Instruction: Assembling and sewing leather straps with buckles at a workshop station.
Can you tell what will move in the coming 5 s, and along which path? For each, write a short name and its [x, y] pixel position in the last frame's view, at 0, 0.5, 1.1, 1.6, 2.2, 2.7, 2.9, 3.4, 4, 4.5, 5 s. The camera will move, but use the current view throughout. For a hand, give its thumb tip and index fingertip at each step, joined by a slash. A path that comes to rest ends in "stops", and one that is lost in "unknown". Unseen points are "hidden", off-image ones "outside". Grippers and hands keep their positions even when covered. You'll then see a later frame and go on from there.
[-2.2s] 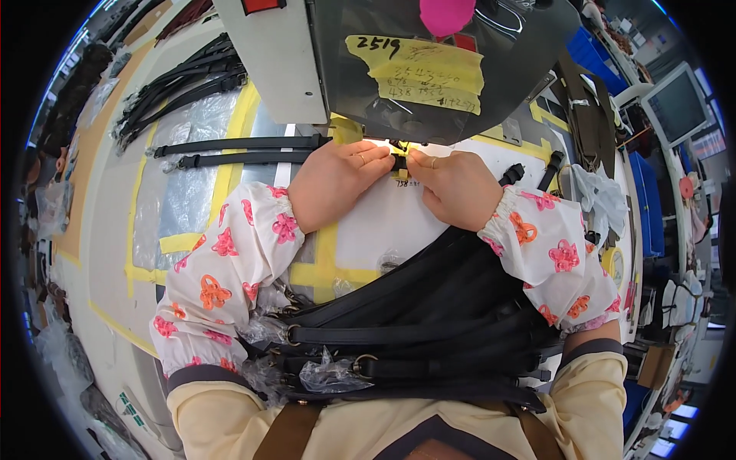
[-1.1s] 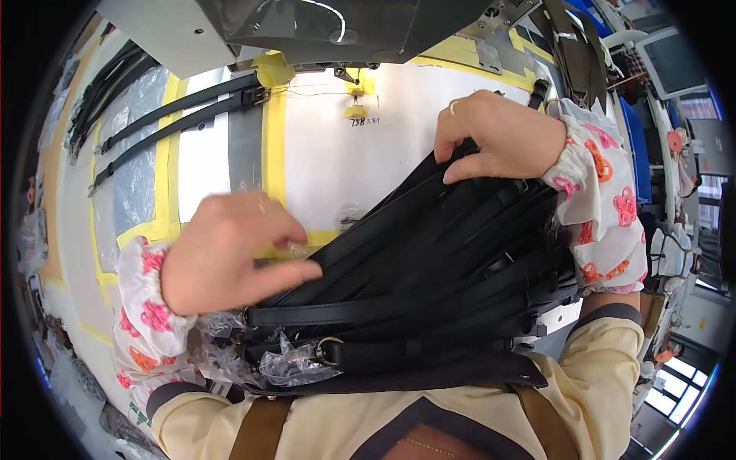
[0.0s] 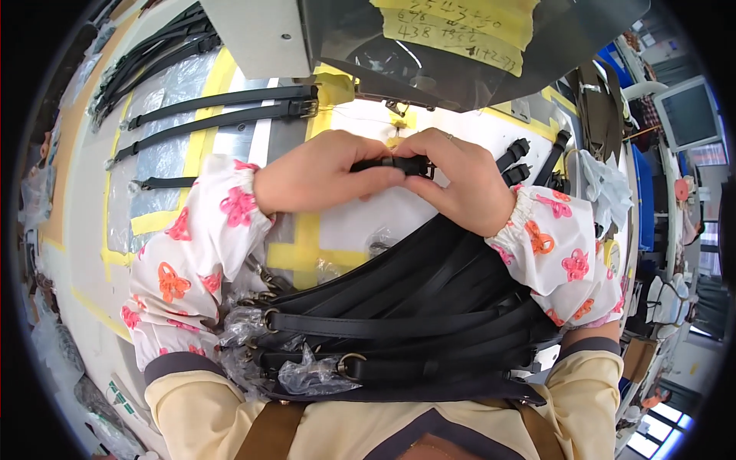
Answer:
black leather strap with buckle: [255, 178] [288, 162] [269, 166] [264, 162] [267, 139] [257, 127] [252, 132] [253, 122] [258, 117] [259, 113] [256, 111]
left hand: [387, 173]/[392, 157] [319, 175]/[308, 164] [386, 179]/[386, 169] [392, 178]/[375, 181] [394, 134]/[401, 123] [366, 129]/[392, 120] [360, 131]/[386, 125] [364, 133]/[392, 122] [359, 126]/[383, 116] [358, 120]/[383, 112] [355, 120]/[381, 110]
right hand: [403, 184]/[401, 153] [406, 181]/[413, 152] [413, 180]/[412, 155] [385, 191]/[399, 169] [406, 127]/[417, 150] [402, 123]/[419, 144] [407, 132]/[423, 143] [423, 138]/[414, 128] [429, 140]/[422, 127] [427, 136]/[421, 126] [432, 140]/[425, 125]

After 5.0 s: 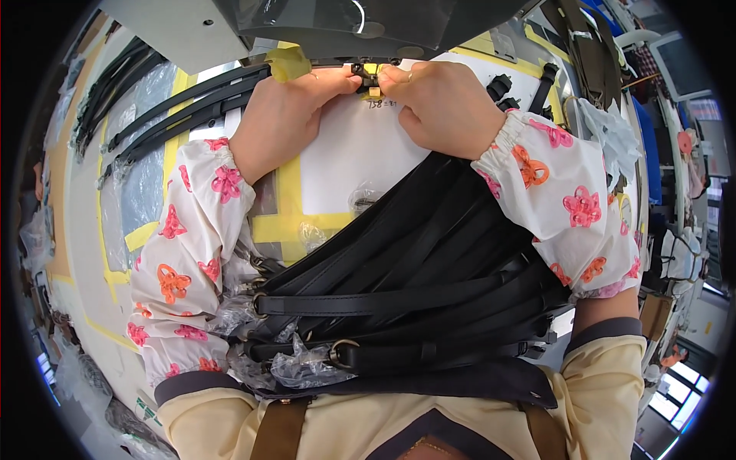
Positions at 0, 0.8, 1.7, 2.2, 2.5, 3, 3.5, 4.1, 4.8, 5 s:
black leather strap with buckle: [223, 107] [220, 113] [222, 111] [221, 110] [220, 111] [223, 113] [221, 111] [223, 119] [173, 130] [173, 130]
black leather strap with buckle: [389, 301] [389, 301] [389, 301] [389, 301] [389, 301] [389, 301] [389, 301] [389, 301] [389, 301] [407, 290]
left hand: [326, 95]/[352, 80] [333, 103]/[352, 90] [337, 104]/[353, 90] [335, 102]/[351, 86] [337, 102]/[351, 87] [338, 107]/[353, 91] [337, 106]/[352, 90] [340, 103]/[349, 89] [254, 212]/[262, 187] [317, 296]/[316, 270]
right hand: [413, 103]/[404, 89] [404, 108]/[398, 94] [404, 103]/[403, 93] [406, 104]/[401, 92] [414, 108]/[400, 94] [415, 112]/[399, 93] [415, 110]/[397, 90] [403, 113]/[394, 99] [491, 158]/[498, 146] [497, 234]/[507, 213]

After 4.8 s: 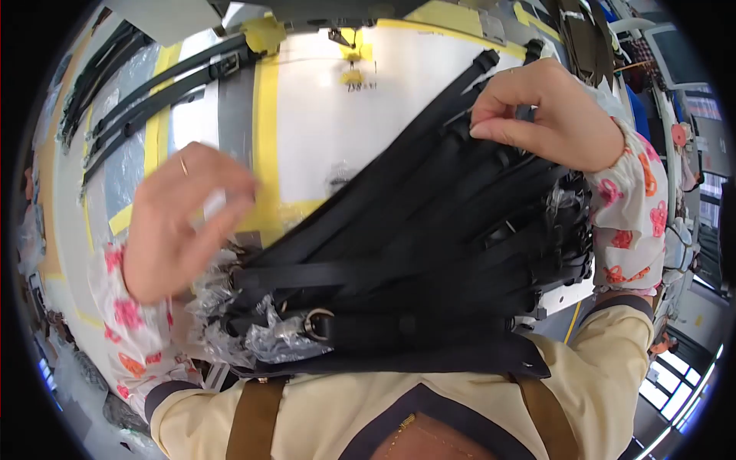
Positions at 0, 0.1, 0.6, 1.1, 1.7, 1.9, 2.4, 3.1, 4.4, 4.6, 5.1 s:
black leather strap with buckle: [374, 273] [383, 265] [338, 257] [238, 116] [226, 112] [219, 139] [219, 138] [217, 142] [203, 109] [199, 110] [204, 103]
left hand: [224, 192]/[230, 164] [291, 277]/[288, 249] [201, 273]/[188, 269] [156, 148]/[149, 138] [282, 112]/[293, 84] [342, 110]/[333, 115] [333, 124]/[336, 107] [350, 117]/[338, 131] [312, 78]/[336, 65] [312, 80]/[340, 63] [305, 89]/[339, 63]
right hand: [474, 126]/[482, 114] [483, 206]/[494, 184] [461, 264]/[466, 227] [372, 120]/[358, 97] [368, 104]/[364, 70] [357, 125]/[346, 87] [372, 120]/[368, 91] [354, 136]/[361, 117] [373, 65]/[386, 71] [383, 70]/[376, 63] [381, 74]/[371, 67]

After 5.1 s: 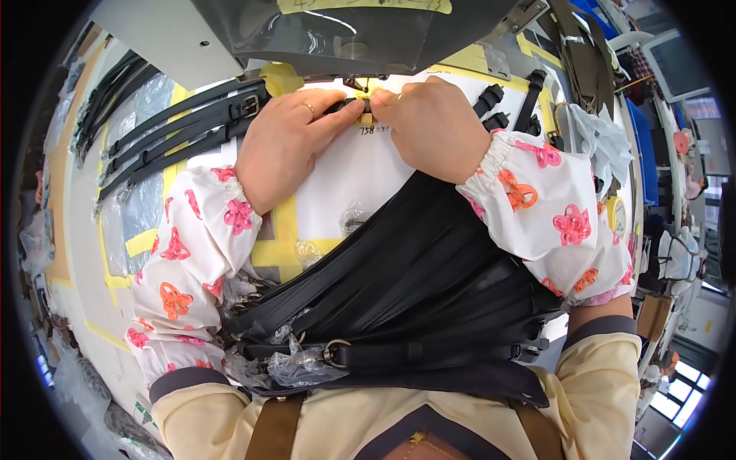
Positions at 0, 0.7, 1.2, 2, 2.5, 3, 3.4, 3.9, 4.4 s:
black leather strap with buckle: [228, 132] [224, 125] [220, 124] [222, 125] [218, 126] [213, 124] [213, 124] [212, 125] [210, 130]
left hand: [324, 126]/[357, 103] [321, 113]/[349, 98] [313, 107]/[344, 92] [328, 112]/[345, 101] [327, 118]/[346, 105] [329, 116]/[347, 99] [326, 112]/[343, 97] [325, 115]/[344, 101] [330, 121]/[347, 105]

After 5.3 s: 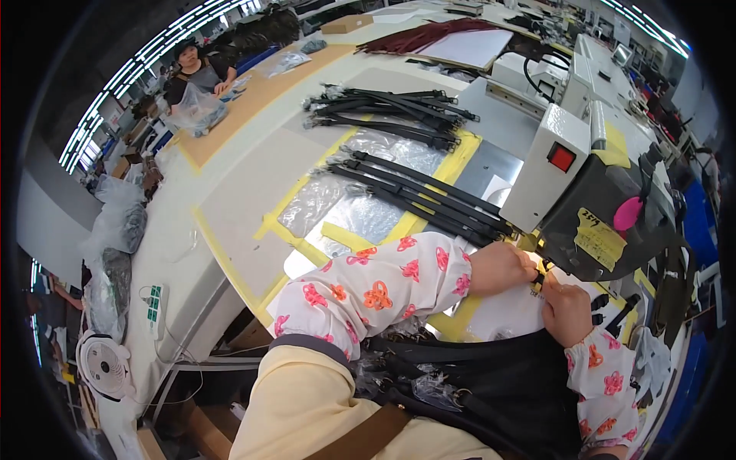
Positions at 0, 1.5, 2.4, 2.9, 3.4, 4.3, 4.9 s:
black leather strap with buckle: [446, 224] [420, 191] [414, 191] stops
black leather strap with buckle: hidden hidden [538, 333] [482, 278] [448, 256] [453, 263] [458, 256]
left hand: [515, 277]/[524, 271] [458, 203]/[460, 188] [483, 355]/[479, 354] [437, 258]/[428, 269] [511, 292]/[514, 283] [523, 297]/[517, 293] [518, 300]/[517, 293]
right hand: [548, 300]/[546, 281] [556, 285]/[551, 275] [599, 325]/[605, 304] [585, 325]/[592, 305] [517, 307]/[536, 285] [530, 304]/[542, 287] [524, 308]/[536, 295]

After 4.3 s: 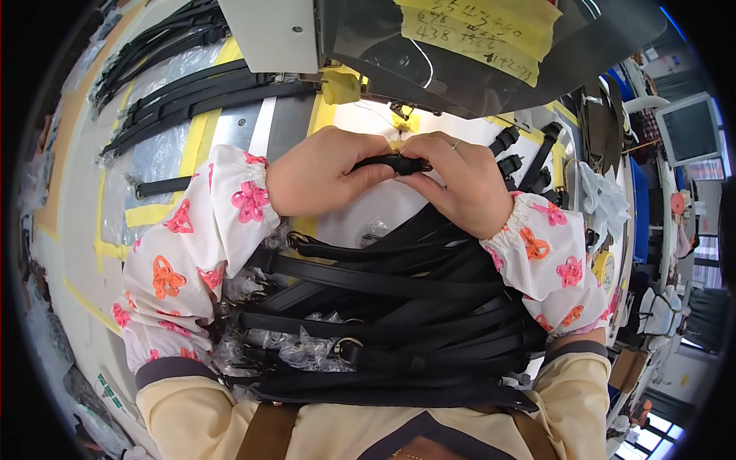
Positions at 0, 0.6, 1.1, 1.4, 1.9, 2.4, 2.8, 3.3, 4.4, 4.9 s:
black leather strap with buckle: [265, 172] [269, 160] [266, 164] [265, 147] [269, 132] [267, 139] [266, 126] [264, 119] [274, 115] [270, 119]
left hand: [388, 174]/[379, 170] [382, 181]/[380, 169] [389, 181]/[382, 182] [385, 159]/[386, 154] [391, 140]/[405, 128] [359, 139]/[389, 130] [360, 136]/[397, 128] [350, 131]/[383, 123] [352, 139]/[390, 122] [352, 145]/[391, 125]
right hand: [405, 179]/[412, 151] [398, 186]/[409, 163] [396, 190]/[399, 181] [401, 160]/[409, 180] [414, 123]/[426, 148] [419, 138]/[422, 123] [428, 150]/[414, 131] [430, 153]/[414, 131] [437, 154]/[417, 126] [439, 162]/[425, 140]

